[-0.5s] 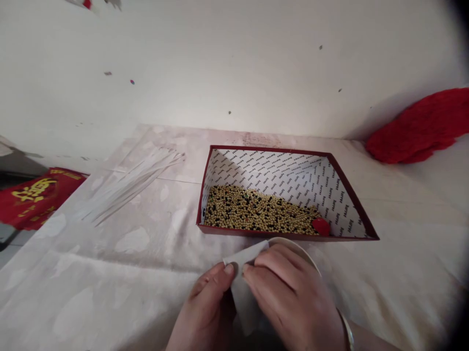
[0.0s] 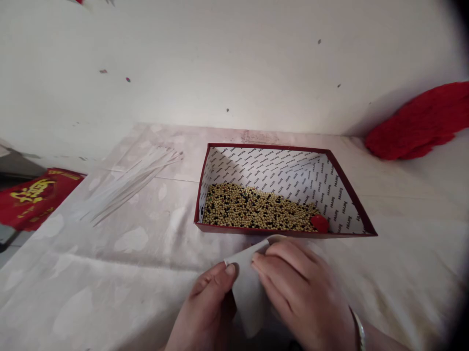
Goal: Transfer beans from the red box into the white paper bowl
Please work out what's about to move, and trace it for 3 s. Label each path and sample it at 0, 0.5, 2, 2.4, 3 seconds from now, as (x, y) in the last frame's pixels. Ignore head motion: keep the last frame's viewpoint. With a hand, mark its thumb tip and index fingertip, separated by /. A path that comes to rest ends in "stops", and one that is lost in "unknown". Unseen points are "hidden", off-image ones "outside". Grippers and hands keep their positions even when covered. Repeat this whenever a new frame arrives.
folded white paper tissue: hidden hidden (247, 283) (249, 287) (253, 294)
right hand: (261, 264)/(254, 273) (264, 261)/(256, 270) (285, 218)/(291, 230) (253, 262)/(265, 276) (260, 282)/(253, 252)

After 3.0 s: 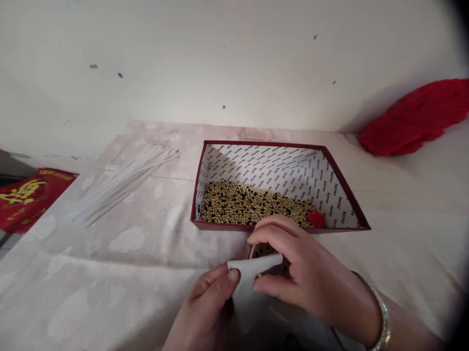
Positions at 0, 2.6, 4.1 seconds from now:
folded white paper tissue: (250, 291) (246, 282) (244, 280)
left hand: (239, 268)/(257, 263) (242, 265)/(248, 258) (239, 262)/(251, 251)
right hand: (257, 278)/(250, 249) (268, 218)/(271, 217) (282, 269)/(279, 279)

